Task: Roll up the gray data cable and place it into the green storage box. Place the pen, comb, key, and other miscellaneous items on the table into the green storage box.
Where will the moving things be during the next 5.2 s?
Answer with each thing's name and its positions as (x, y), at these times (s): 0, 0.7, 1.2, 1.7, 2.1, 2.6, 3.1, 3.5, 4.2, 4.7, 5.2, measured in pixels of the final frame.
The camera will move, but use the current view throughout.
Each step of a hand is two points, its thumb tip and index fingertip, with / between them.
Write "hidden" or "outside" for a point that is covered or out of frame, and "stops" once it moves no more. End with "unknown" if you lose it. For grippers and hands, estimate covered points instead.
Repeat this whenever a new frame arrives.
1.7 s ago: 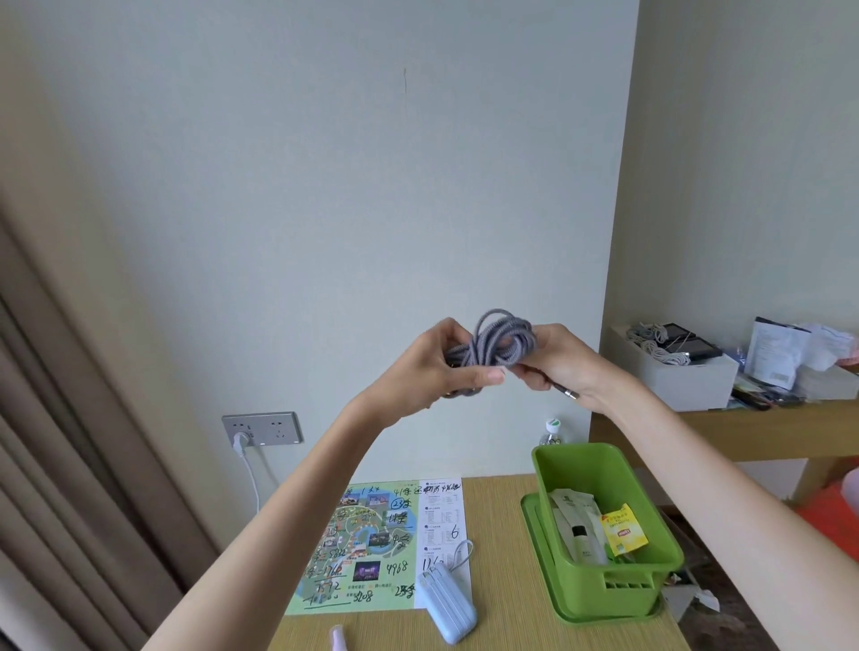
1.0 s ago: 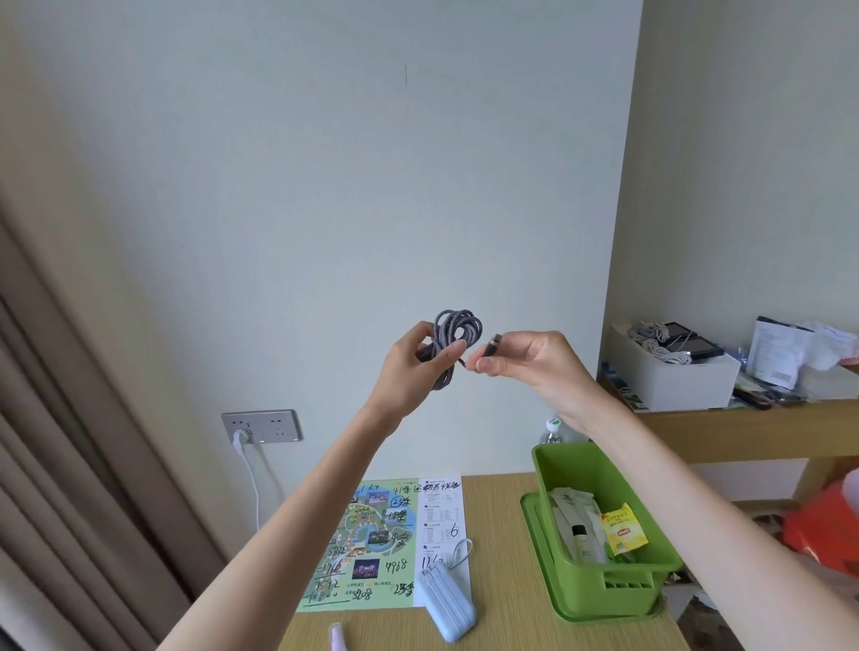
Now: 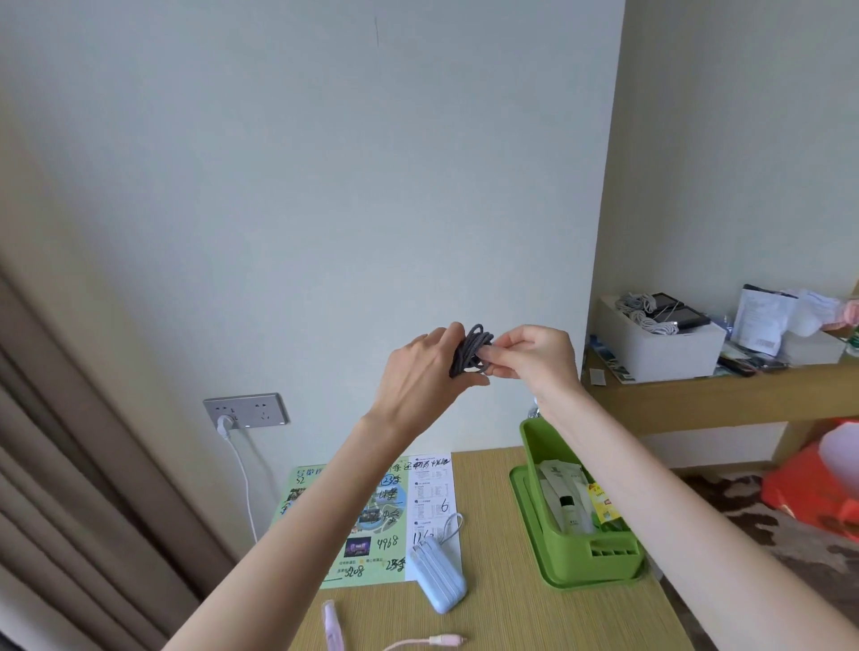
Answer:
gray coiled cable: (470, 350) (496, 405) (556, 443) (613, 518) (601, 532) stops
light blue pen: hidden outside outside outside outside outside outside (458, 644) (512, 632) (468, 586) (431, 547)
pink pen: hidden hidden outside outside outside outside outside outside (453, 636) (378, 582) (320, 605)
left hand: (487, 373)/(453, 352) (516, 398)/(494, 406) (566, 439)/(543, 442) (595, 521)/(595, 502) (581, 506)/(585, 499) (426, 602)/(430, 602) outside outside (462, 622)/(449, 632) (366, 550)/(369, 554) (351, 607)/(313, 626)
right hand: (480, 354)/(495, 352) (526, 416)/(515, 407) (586, 439)/(576, 433) (633, 497)/(622, 498) (617, 510)/(606, 506) (490, 588)/(490, 581) outside (472, 640)/(474, 632) (517, 634)/(528, 638) (439, 568)/(458, 558) (420, 593)/(443, 546)

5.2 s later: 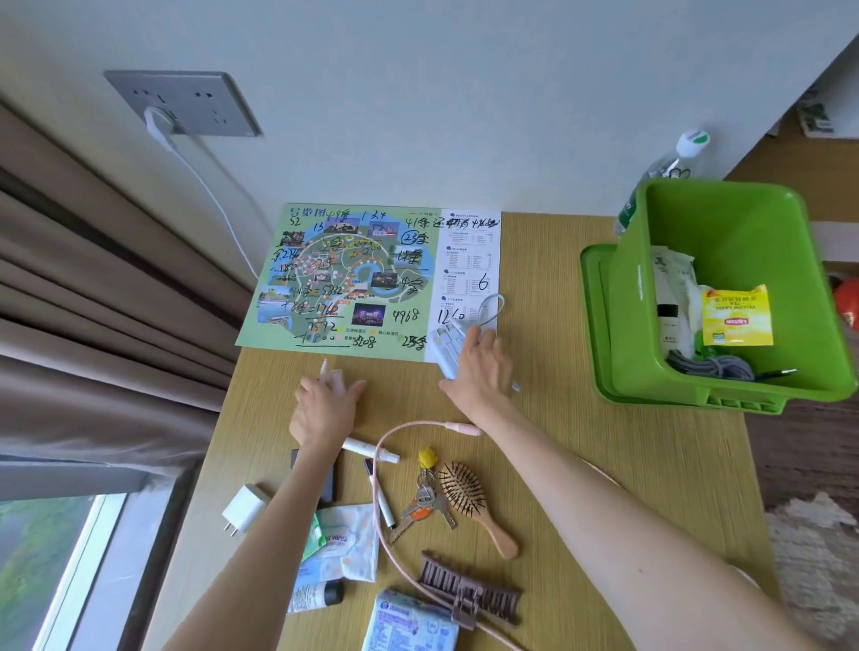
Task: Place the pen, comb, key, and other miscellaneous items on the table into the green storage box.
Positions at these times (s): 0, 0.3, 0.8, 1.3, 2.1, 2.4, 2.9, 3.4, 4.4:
light blue power bank: (452, 349) (457, 338) (696, 208) (677, 237) (683, 270) stops
light blue pen: (459, 329) (469, 316) (729, 173) (713, 202) (696, 234) (706, 304) (710, 309) stops
pink pen: (323, 372) (328, 338) (479, 229) (526, 219) (634, 204) (692, 232) (701, 279) (709, 323) (709, 323)
small pink spray bottle: (337, 383) (338, 352) (490, 238) (536, 230) (625, 243) (653, 259) (696, 284) (735, 306) (735, 306)
white marker with red tip: (365, 448) (365, 448) (365, 448) (365, 448) (365, 448) (365, 448) (365, 448) (365, 448) (348, 433)
wooden hairbrush: (474, 503) (474, 503) (474, 503) (474, 503) (474, 503) (474, 503) (474, 503) (474, 503) (480, 474)
left hand: (358, 380)/(316, 390) (340, 347)/(328, 370) (504, 235)/(480, 267) (554, 224)/(529, 253) (667, 206)/(625, 239) (732, 238)/(691, 249) (644, 233)/(640, 234) (367, 433)/(386, 419) (355, 447)/(338, 448)
right hand: (441, 378)/(476, 334) (446, 374)/(482, 330) (669, 249)/(743, 204) (722, 264)/(707, 211) (729, 260)/(723, 232) (739, 297)/(740, 269) (724, 298)/(718, 278) (476, 431)/(471, 431) (488, 488)/(495, 438)

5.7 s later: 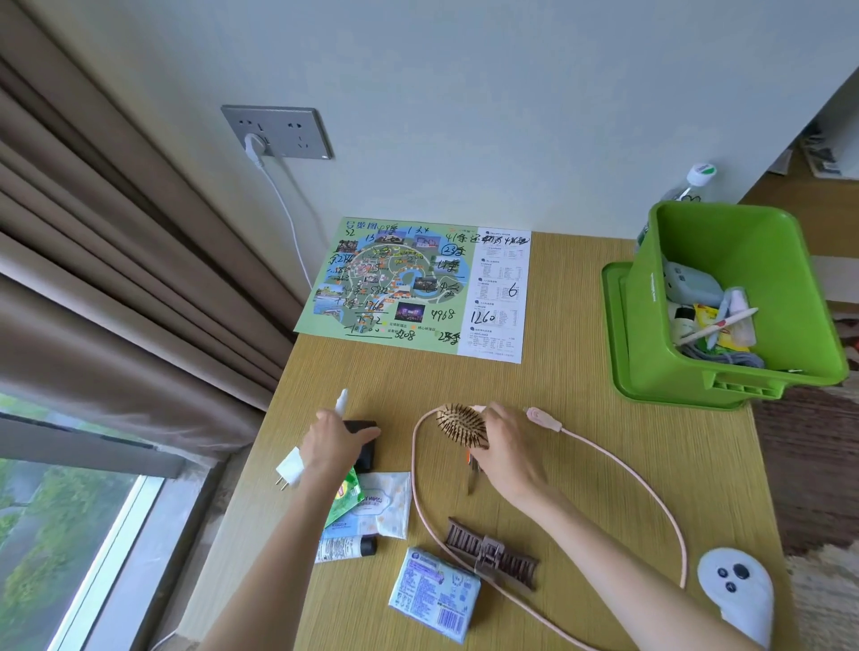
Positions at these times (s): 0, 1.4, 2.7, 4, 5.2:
white marker with red tip: (341, 404) (671, 221) hidden hidden hidden
wooden hairbrush: (464, 427) (705, 279) hidden hidden hidden
keys with yellow charm: (472, 463) (666, 329) hidden hidden hidden
flat black case: (360, 446) (585, 293) (732, 325) stops
green tea packet: (345, 495) (345, 495) (345, 495) (345, 495) (362, 540)
white tube with black cap: (345, 548) (345, 548) (345, 548) (345, 548) (381, 541)
blue and white wipes packet: (376, 507) (376, 507) (376, 507) (376, 507) (425, 559)
left hand: (376, 429)/(332, 428) (623, 270)/(578, 275) (722, 299)/(713, 247) (304, 475)/(320, 463) (349, 565)/(347, 528)
right hand: (472, 441)/(473, 422) (682, 305)/(686, 307) (765, 328)/(784, 308) (366, 516)/(373, 471) (405, 576)/(420, 564)

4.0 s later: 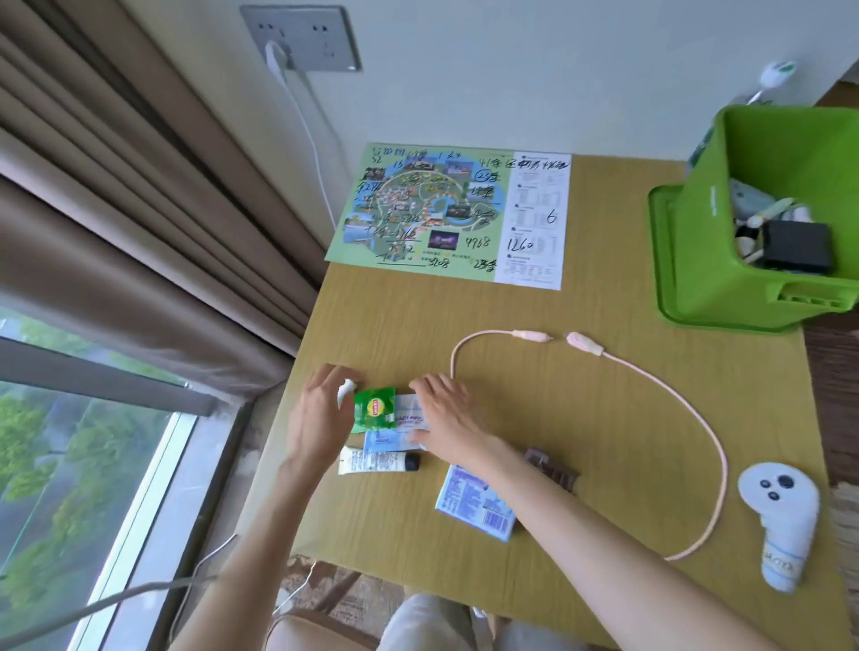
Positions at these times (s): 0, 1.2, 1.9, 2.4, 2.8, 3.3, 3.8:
green tea packet: (374, 408) (396, 458) (403, 417) (455, 320) (658, 156) (714, 113) (752, 107)
white tube with black cap: (377, 462) (408, 462) (419, 413) (428, 370) (612, 232) (676, 182) (706, 174)
blue and white wipes packet: (399, 424) (458, 472) (453, 517) (524, 365) (804, 190) (807, 148) (821, 164)
blue tissue pack: (476, 502) (476, 502) (466, 537) (533, 384) (611, 314) (698, 236) (775, 168)
left hand: (348, 392)/(363, 381) (393, 477)/(388, 445) (411, 427)/(391, 429) (472, 317)/(456, 319) (667, 168)/(659, 163) (728, 125)/(724, 132) (765, 119)/(766, 123)
right hand: (409, 431)/(413, 390) (451, 481)/(467, 470) (447, 525)/(468, 509) (515, 380)/(536, 359) (803, 194)/(837, 175) (817, 137)/(830, 147) (844, 166)/(845, 171)

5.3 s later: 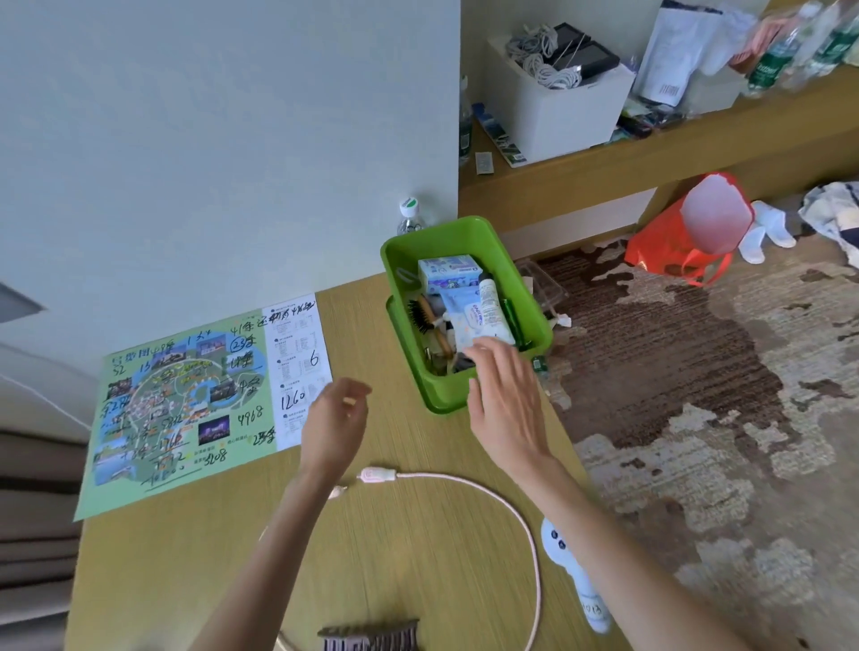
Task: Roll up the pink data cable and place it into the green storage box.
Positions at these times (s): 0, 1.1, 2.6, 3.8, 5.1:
white charger plug: outside outside (159, 522) (59, 466) outside
pink data cable: (534, 564) outside outside outside hidden
left hand: (358, 394)/(370, 390) (188, 596)/(137, 586) (196, 532)/(181, 488) (119, 462)/(103, 407) outside
right hand: (477, 382)/(468, 354) (259, 521)/(261, 510) (210, 503)/(201, 494) (128, 444)/(115, 423) outside/(84, 468)

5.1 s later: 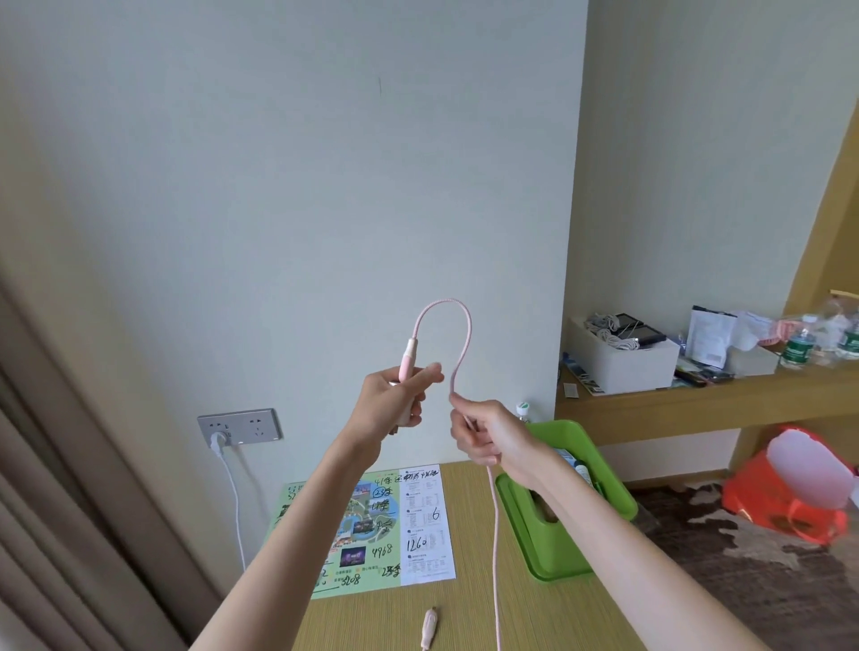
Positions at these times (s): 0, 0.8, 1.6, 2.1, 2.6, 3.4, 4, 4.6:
white charger plug: (403, 407) (357, 384) (364, 432) (349, 408) (375, 408) (309, 385) (351, 430) (356, 418)
pink data cable: (463, 403) (429, 414) (415, 381) (383, 352) (402, 368) (321, 355) (391, 390) (389, 374)
left hand: (441, 365)/(442, 382) (373, 354)/(369, 361) (407, 397)/(406, 413) (378, 368)/(386, 377) (406, 366)/(404, 385) (313, 344)/(315, 349) (398, 389)/(395, 413) (398, 378)/(399, 387)
right hand: (447, 393)/(470, 440) (453, 430)/(472, 439) (424, 364)/(428, 365) (435, 371)/(428, 388) (406, 374)/(410, 398) (429, 408)/(434, 429) (417, 354)/(413, 366) (443, 351)/(450, 365)

